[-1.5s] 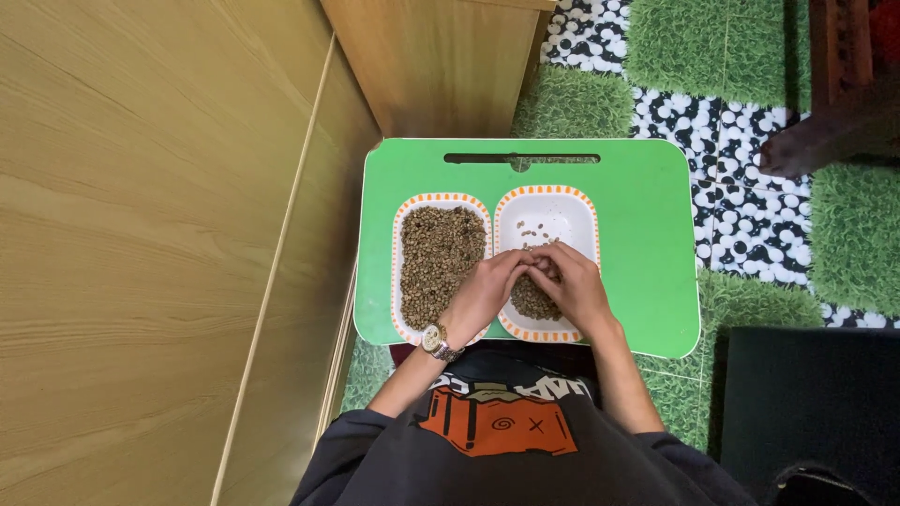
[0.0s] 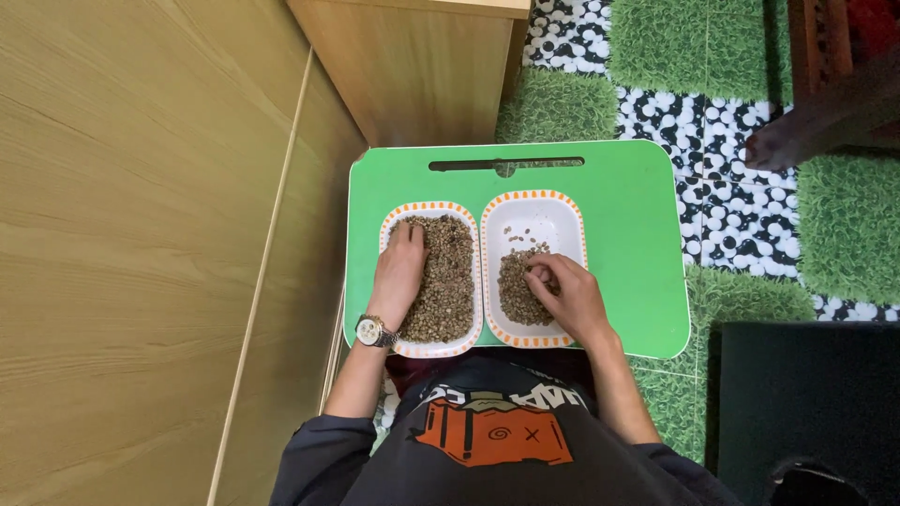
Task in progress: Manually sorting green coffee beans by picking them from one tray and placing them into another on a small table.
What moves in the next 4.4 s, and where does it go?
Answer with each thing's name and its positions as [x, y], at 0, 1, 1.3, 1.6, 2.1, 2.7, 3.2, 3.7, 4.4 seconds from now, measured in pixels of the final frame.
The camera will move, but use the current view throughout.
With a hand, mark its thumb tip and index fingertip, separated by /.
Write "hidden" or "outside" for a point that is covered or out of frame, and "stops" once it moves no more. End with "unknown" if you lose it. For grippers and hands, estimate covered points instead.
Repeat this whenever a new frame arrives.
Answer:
pinch of green coffee beans: hidden [471, 264] [512, 268] [522, 269] [532, 268] [538, 269] [542, 269] stops
left hand: [423, 251]/[418, 236] [474, 268]/[479, 265] [513, 274]/[520, 268] [526, 273]/[534, 267] [532, 273]/[540, 273] [533, 271]/[536, 274] [538, 271]/[544, 272] [539, 274]/[542, 269] [528, 278]/[539, 268]
right hand: [531, 278]/[531, 265] [518, 280]/[517, 269] [519, 274]/[516, 268] [527, 276]/[526, 268] [533, 275]/[533, 268] [547, 272]/[552, 267] [539, 275]/[543, 269] [544, 275]/[545, 269] [551, 277]/[551, 271]

